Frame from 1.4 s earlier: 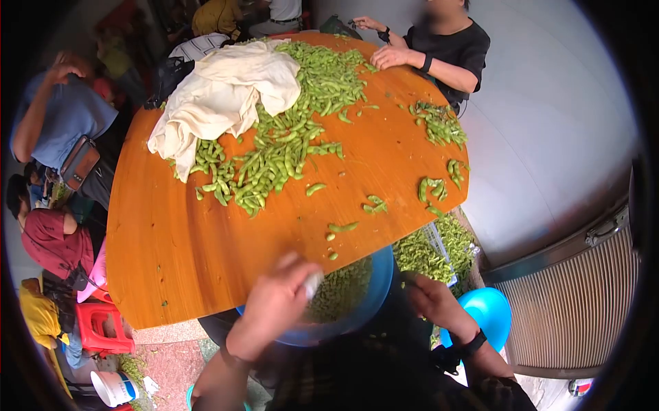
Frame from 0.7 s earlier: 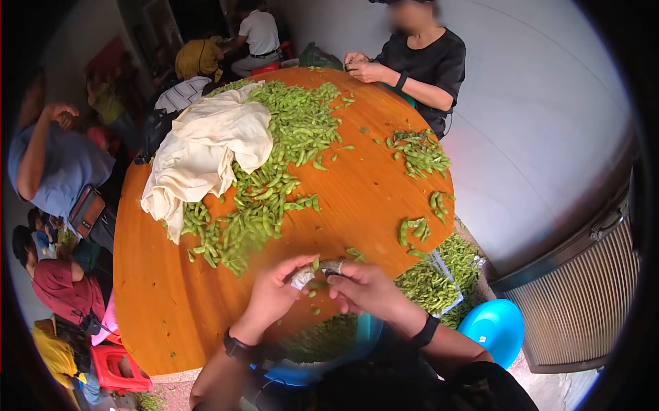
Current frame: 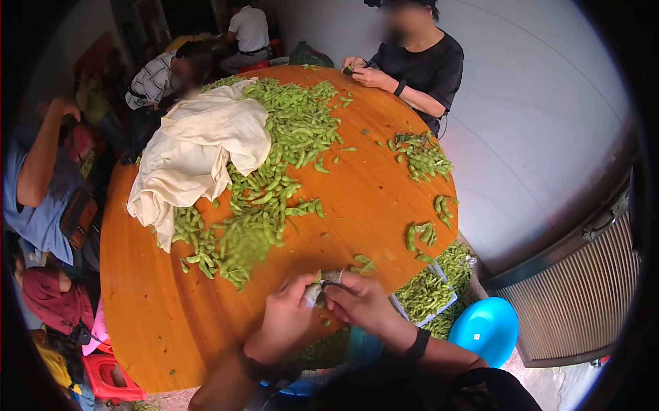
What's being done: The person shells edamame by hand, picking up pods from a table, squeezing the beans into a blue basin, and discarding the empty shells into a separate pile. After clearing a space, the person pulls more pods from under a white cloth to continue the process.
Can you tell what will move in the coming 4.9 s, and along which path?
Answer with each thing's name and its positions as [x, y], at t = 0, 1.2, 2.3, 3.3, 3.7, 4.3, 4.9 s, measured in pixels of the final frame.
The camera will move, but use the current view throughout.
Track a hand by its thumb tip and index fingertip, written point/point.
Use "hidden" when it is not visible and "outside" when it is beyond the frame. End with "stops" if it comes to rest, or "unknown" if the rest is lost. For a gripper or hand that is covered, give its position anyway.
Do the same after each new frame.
small black shelling tool: [328, 285] [322, 283] [333, 286] [342, 283] [339, 287] [356, 268] [353, 266]
green edamame pod: [319, 278] [308, 276] [319, 284] [368, 264] [368, 264] hidden hidden
short edamame pod piece: [327, 294] [327, 294] [327, 294] [327, 294] [318, 289] [342, 276] hidden
left hand: [308, 290]/[315, 273] [309, 285]/[306, 272] [316, 292]/[319, 273] [269, 314]/[273, 299] [318, 307]/[320, 275] [342, 325]/[334, 310] [282, 262]/[283, 250]
right hand: [328, 289]/[326, 298] [317, 287]/[314, 289] [336, 288]/[327, 289] [347, 297]/[347, 287] [328, 295]/[334, 288] [358, 276]/[361, 269] [355, 275]/[343, 260]

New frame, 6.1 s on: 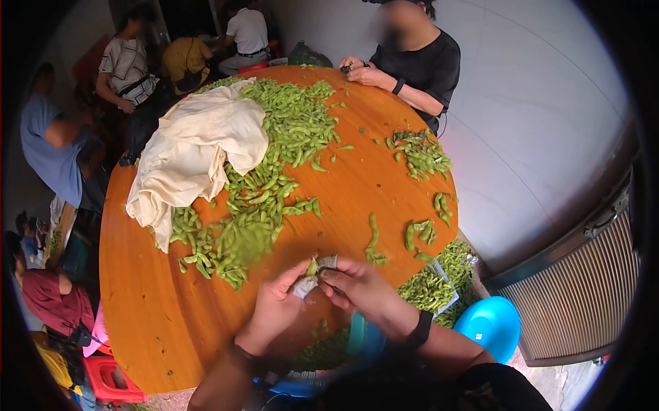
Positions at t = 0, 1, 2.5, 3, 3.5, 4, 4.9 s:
small black shelling tool: [325, 270] [320, 282] [345, 258] [325, 276] [320, 275] [323, 274] [401, 243]
green edamame pod: [312, 267] [306, 279] hidden hidden hidden hidden hidden
green edamame pod: hidden hidden [317, 255] [310, 270] [309, 272] [313, 272] hidden
left hand: [300, 289]/[312, 260] [295, 282]/[304, 271] [307, 278]/[319, 245] [308, 278]/[311, 256] [302, 287]/[309, 253] [302, 284]/[312, 257] [292, 253]/[294, 241]
right hand: [324, 272]/[317, 276] [317, 285]/[315, 292] [350, 267]/[337, 255] [329, 288]/[323, 286] [322, 284]/[318, 290] [323, 276]/[317, 283] [403, 248]/[396, 236]

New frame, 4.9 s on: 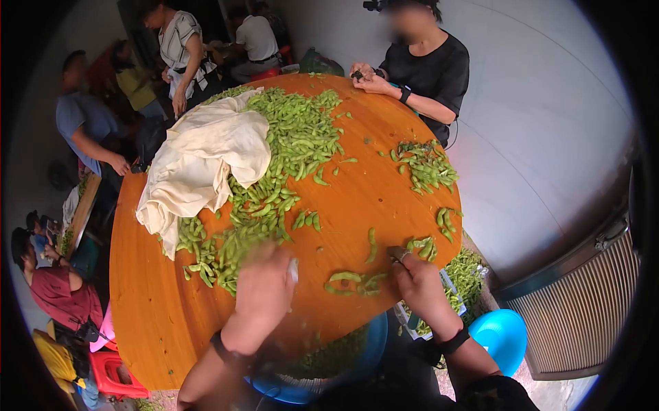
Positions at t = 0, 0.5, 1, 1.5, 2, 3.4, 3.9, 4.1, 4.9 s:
small black shelling tool: [397, 261] [350, 268] [319, 294] [313, 293] [313, 295] [384, 265] [363, 276] [331, 287] [328, 293]
green edamame pod: hidden [313, 255] [309, 289] [307, 289] [307, 290] [369, 269] hidden hidden hidden
green edamame pod: hidden hidden hidden hidden hidden hidden [298, 265] [315, 286] [319, 291]
left hand: [286, 268]/[288, 257] [298, 278]/[312, 253] [306, 304]/[311, 276] [293, 305]/[307, 280] [304, 303]/[306, 279] [280, 284]/[279, 274] [288, 279]/[290, 269] [309, 293]/[316, 273] [310, 302]/[323, 279]
right hand: [399, 266]/[392, 254] [355, 275]/[342, 276] [320, 299]/[321, 312] [315, 292]/[311, 300] [311, 297]/[306, 303] [383, 274]/[377, 265] [364, 280]/[356, 270] [336, 294]/[332, 300] [330, 297]/[324, 302]

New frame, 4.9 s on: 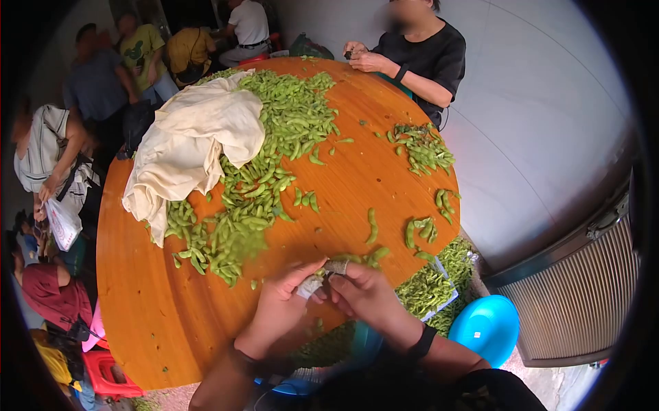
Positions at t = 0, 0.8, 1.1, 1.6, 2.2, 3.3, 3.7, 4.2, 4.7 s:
small black shelling tool: [331, 275] [333, 276] [344, 266] [332, 281] [364, 267] [338, 271] [337, 270] [333, 266] [336, 280]
green edamame pod: [321, 273] [318, 277] [327, 268] [315, 275] [345, 260] hidden hidden hidden hidden
left hand: [312, 286]/[326, 261] [307, 277]/[313, 267] [309, 275]/[312, 265] [307, 271]/[303, 262] [298, 284]/[304, 275] [320, 278]/[325, 258] [322, 275]/[323, 263] [309, 267]/[315, 254] [307, 276]/[315, 263]
right hand: [333, 279]/[327, 285] [331, 280]/[325, 281] [340, 273]/[334, 273] [313, 288]/[325, 284] [354, 271]/[362, 263] [338, 280]/[333, 286] [337, 274]/[331, 280] [333, 267]/[327, 273] [328, 283]/[323, 278]

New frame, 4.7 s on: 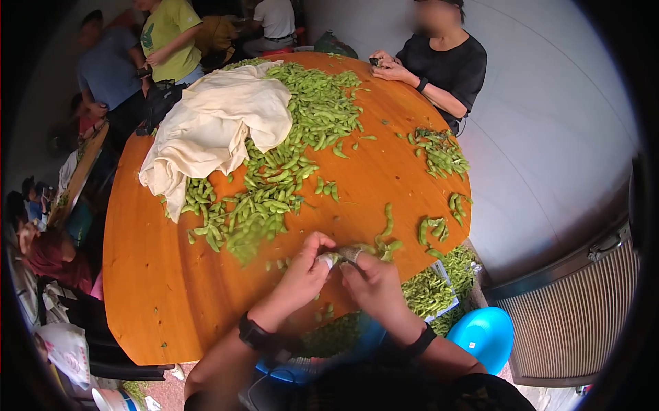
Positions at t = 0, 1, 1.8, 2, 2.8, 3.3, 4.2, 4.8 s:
small black shelling tool: [352, 266] [375, 252] [351, 255] [350, 256] [343, 259] [345, 257] [344, 260] [394, 242]
green edamame pod: hidden [309, 233] [343, 254] [341, 250] [334, 256] [330, 255] [329, 255] [373, 243]
left hand: [324, 261]/[333, 249] [297, 240]/[295, 233] [328, 266]/[345, 244] [328, 266]/[344, 242] [317, 267]/[337, 244] [321, 257]/[328, 246] [321, 263]/[324, 254] [283, 246]/[276, 238]
right hand: [345, 268]/[340, 263] [379, 259]/[370, 244] [351, 258]/[347, 267] [351, 258]/[347, 266] [343, 263]/[344, 274] [343, 263]/[337, 264] [341, 263]/[334, 260] [391, 248]/[388, 247]

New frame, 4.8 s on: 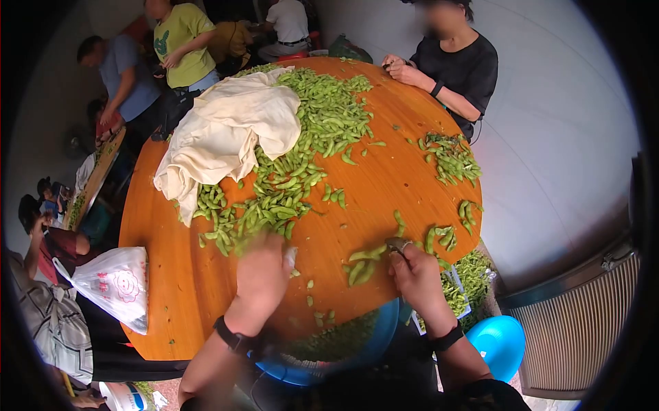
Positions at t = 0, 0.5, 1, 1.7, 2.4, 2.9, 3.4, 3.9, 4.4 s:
small black shelling tool: [397, 252] [344, 265] [337, 278] [340, 271] [351, 265] [348, 279] [345, 305] [346, 314] [346, 301]
green edamame pod: hidden [321, 265] [328, 275] [322, 274] [331, 265] [323, 273] [329, 293] [327, 314] [328, 305]
left hand: [287, 253]/[281, 245] [307, 276]/[314, 257] [322, 289]/[332, 258] [314, 279]/[328, 257] [310, 269]/[312, 262] [319, 277]/[320, 269] [317, 300]/[329, 281] [321, 316]/[330, 301] [318, 310]/[331, 301]
right hand: [394, 257]/[392, 256] [347, 272]/[337, 272] [337, 285]/[334, 296] [340, 272]/[331, 279] [347, 268]/[341, 258] [328, 285]/[337, 284] [331, 307]/[343, 301] [334, 323]/[342, 315] [335, 317]/[336, 314]

